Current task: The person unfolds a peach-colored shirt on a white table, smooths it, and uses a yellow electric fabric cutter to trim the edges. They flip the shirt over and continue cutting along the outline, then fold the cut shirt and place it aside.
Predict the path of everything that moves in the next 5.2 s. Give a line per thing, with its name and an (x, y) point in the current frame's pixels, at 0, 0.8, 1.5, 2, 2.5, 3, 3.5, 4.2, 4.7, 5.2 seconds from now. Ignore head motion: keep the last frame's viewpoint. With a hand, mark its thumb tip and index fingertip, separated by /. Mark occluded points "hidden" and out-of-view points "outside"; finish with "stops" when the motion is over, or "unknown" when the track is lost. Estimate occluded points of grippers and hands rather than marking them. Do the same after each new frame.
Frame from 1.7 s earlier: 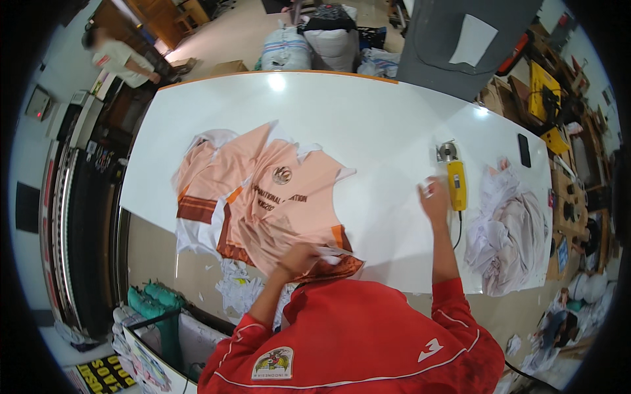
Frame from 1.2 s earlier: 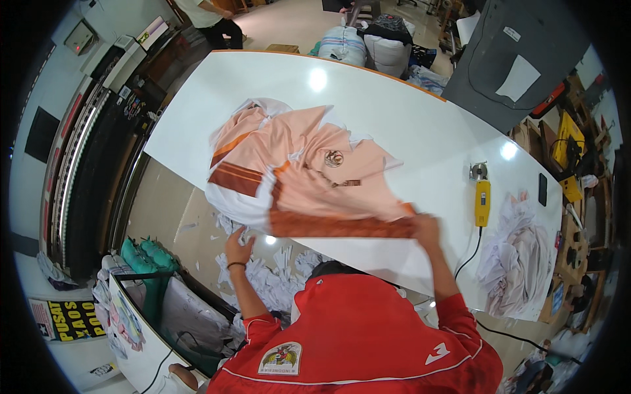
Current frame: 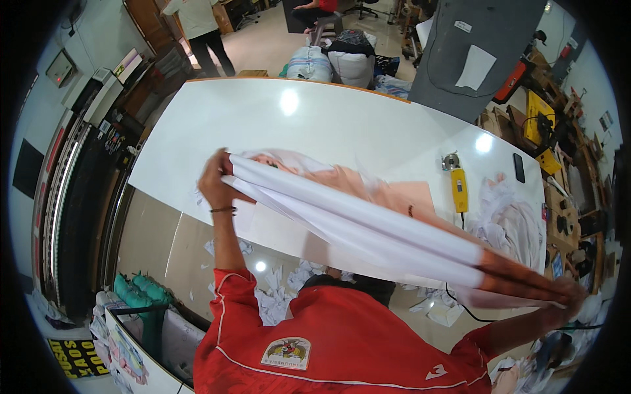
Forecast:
yellow electric fabric cutter: (458, 186) hidden hidden hidden hidden hidden (462, 192) (464, 197) (463, 215) (405, 250)
peach and white printed shirt fabric: (355, 217) (346, 87) (311, 131) (300, 159) (290, 160) (281, 161) stops
peach shirt back panel with lettering: hidden hidden (434, 139) (412, 170) (407, 169) (401, 177) (398, 174) (395, 169) (400, 173) (400, 173)
left hand: (223, 166)/(220, 150) (133, 34)/(144, 21) (141, 170)/(147, 165) (174, 216)/(171, 219) (255, 222)/(229, 206) (249, 224)/(226, 207) (288, 213)/(273, 196) (419, 225)/(423, 201) (367, 205)/(366, 190) (263, 225)/(247, 207)
right hand: (565, 292)/(569, 279) (560, 105)/(553, 89) (470, 204)/(468, 185) (417, 236)/(416, 217) (379, 235)/(399, 215) (406, 220)/(428, 209) (454, 193)/(460, 192) (462, 192)/(458, 202) (453, 228)/(454, 221) (392, 263)/(413, 246)

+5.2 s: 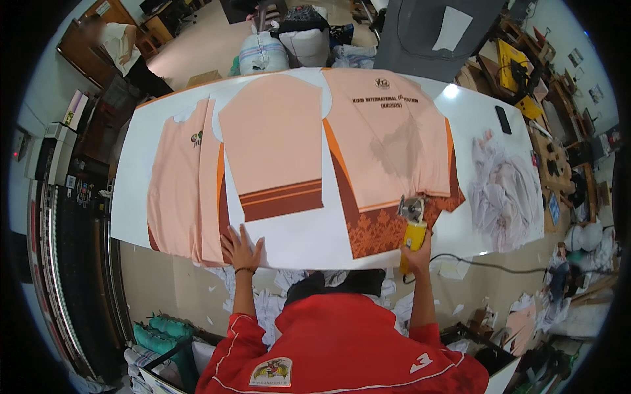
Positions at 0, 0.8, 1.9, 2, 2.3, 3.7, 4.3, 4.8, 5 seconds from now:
yellow electric fabric cutter: (414, 232) (368, 295) (369, 278) (368, 272) (364, 259) (350, 169) (343, 142) (340, 130) (342, 129)
left hand: (262, 241)/(240, 226) (267, 244)/(252, 227) (268, 244)/(254, 228) (268, 244)/(254, 229) (268, 244)/(255, 229) (270, 246)/(256, 233) (269, 247)/(256, 234) (269, 247)/(258, 235) (268, 246)/(262, 239)
right hand: (403, 246)/(420, 225) (358, 309)/(380, 292) (360, 289)/(379, 274) (360, 283)/(378, 268) (357, 272)/(375, 256) (343, 183)/(362, 166) (337, 154)/(354, 137) (334, 142)/(350, 126) (336, 141)/(352, 128)

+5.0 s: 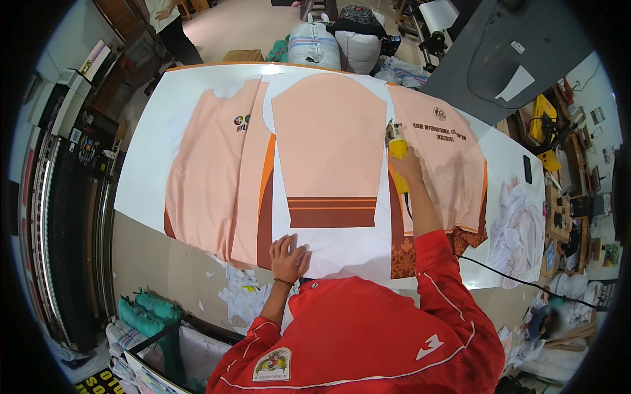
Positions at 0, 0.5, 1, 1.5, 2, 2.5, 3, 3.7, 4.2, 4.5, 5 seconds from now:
yellow electric fabric cutter: (398, 149) (420, 218) (443, 254) (429, 266) (401, 268) (395, 227) (397, 212) (405, 198) (408, 180) (406, 166) (394, 139)
peach and white printed shirt fabric: (293, 167) (284, 152) (287, 178) (293, 193) stops
peach shirt back panel with lettering: (444, 169) (444, 169) (436, 184) stops
left hand: (307, 253)/(303, 245) (272, 187)/(268, 184) (309, 251)/(285, 233) (311, 192)/(297, 168) (358, 235)/(357, 220) (351, 226)/(352, 213) stops
right hand: (392, 159)/(407, 150) (410, 220)/(416, 214) (434, 257)/(442, 251) (420, 270)/(431, 262) (390, 275)/(410, 266) (385, 237)/(406, 229) (387, 219)/(405, 216) (397, 207)/(414, 200) (403, 189)/(417, 175) (404, 178)/(414, 158) (395, 152)/(402, 129)

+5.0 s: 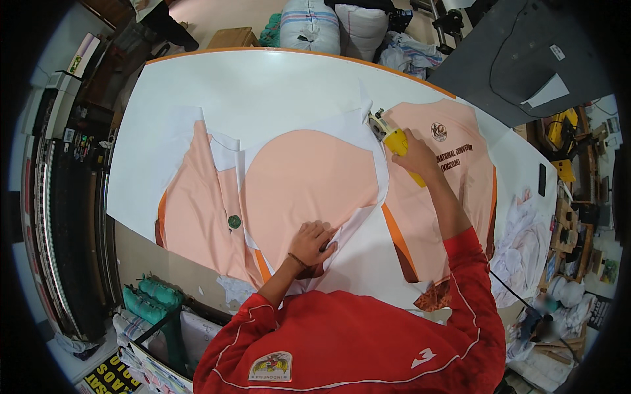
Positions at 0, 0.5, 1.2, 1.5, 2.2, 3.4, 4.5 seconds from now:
yellow electric fabric cutter: (395, 142) (410, 157) (478, 342) (479, 347) (498, 296) (462, 255) (511, 275)
peach and white printed shirt fabric: (271, 201) (273, 201) (230, 204) (238, 206) (238, 206) (238, 206) (282, 224)
peach shirt back panel with lettering: (449, 189) (449, 189) (449, 189) (449, 189) (452, 211) (122, 87) (181, 116)
left hand: (334, 244)/(336, 227) (326, 228)/(321, 213) (254, 107)/(254, 96) (385, 187)/(377, 158) (404, 225)/(402, 219) (97, 69)/(89, 73) (321, 217)/(325, 208)
right hand: (395, 159)/(406, 130) (394, 162)/(407, 140) (445, 317)/(455, 308) (445, 324)/(453, 316) (472, 285)/(476, 281) (440, 252)/(457, 250) (450, 240)/(466, 227)

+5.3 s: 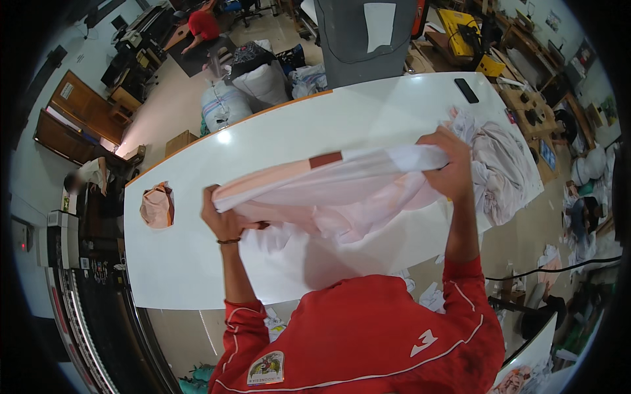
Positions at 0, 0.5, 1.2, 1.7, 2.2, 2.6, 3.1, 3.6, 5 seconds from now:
yellow electric fabric cutter: (442, 178) (442, 178) (442, 178) (442, 178) (442, 178) (442, 178) (443, 166) (447, 174) (385, 308)
peach and white printed shirt fabric: (330, 192) (302, 129) (259, 92) (300, 170) (291, 188) (297, 203) stops
left hand: (226, 195)/(222, 189) (115, 163)/(106, 156) (94, 156)/(85, 147) (188, 260)/(185, 248) (238, 273)/(222, 265) (261, 283)/(231, 279) (270, 284)/(241, 277) (278, 280)/(253, 272) (290, 284)/(270, 269)
right hand: (426, 158)/(423, 145) (495, 66)/(494, 51) (470, 65)/(466, 43) (445, 190)/(439, 174) (404, 221)/(411, 203) (404, 238)/(416, 215) (439, 185)/(453, 176) (443, 178)/(446, 180) (397, 313)/(411, 294)

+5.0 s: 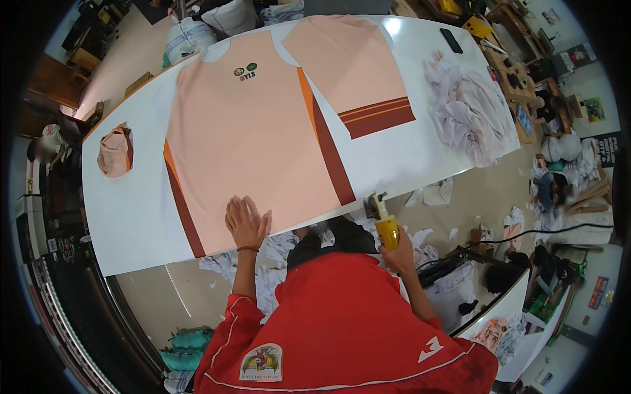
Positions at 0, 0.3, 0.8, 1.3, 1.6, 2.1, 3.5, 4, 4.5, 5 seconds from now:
yellow electric fabric cutter: (385, 229) (376, 228) (372, 216) (364, 188) (355, 162) (339, 120) (321, 72) (376, 86) (407, 145) (386, 143)
peach and white printed shirt fabric: (271, 133) (271, 133) (271, 133) (271, 133) (271, 133) (271, 133) (271, 133) (260, 132) (267, 151) (267, 153)
left hand: (264, 216)/(242, 201) (268, 212)/(247, 197) (268, 212)/(247, 197) (269, 212)/(248, 197) (269, 212)/(249, 197) (269, 213)/(250, 200) (271, 216)/(252, 203) (270, 193)/(242, 183) (265, 245)/(233, 228) (234, 168)/(207, 161)
right hand: (382, 245)/(395, 225) (373, 243)/(389, 222) (369, 231)/(385, 213) (363, 205)/(377, 189) (355, 182)/(369, 166) (338, 137)/(352, 121) (325, 89)/(334, 76) (375, 103)/(380, 92) (403, 160)/(408, 146) (381, 164)/(385, 145)

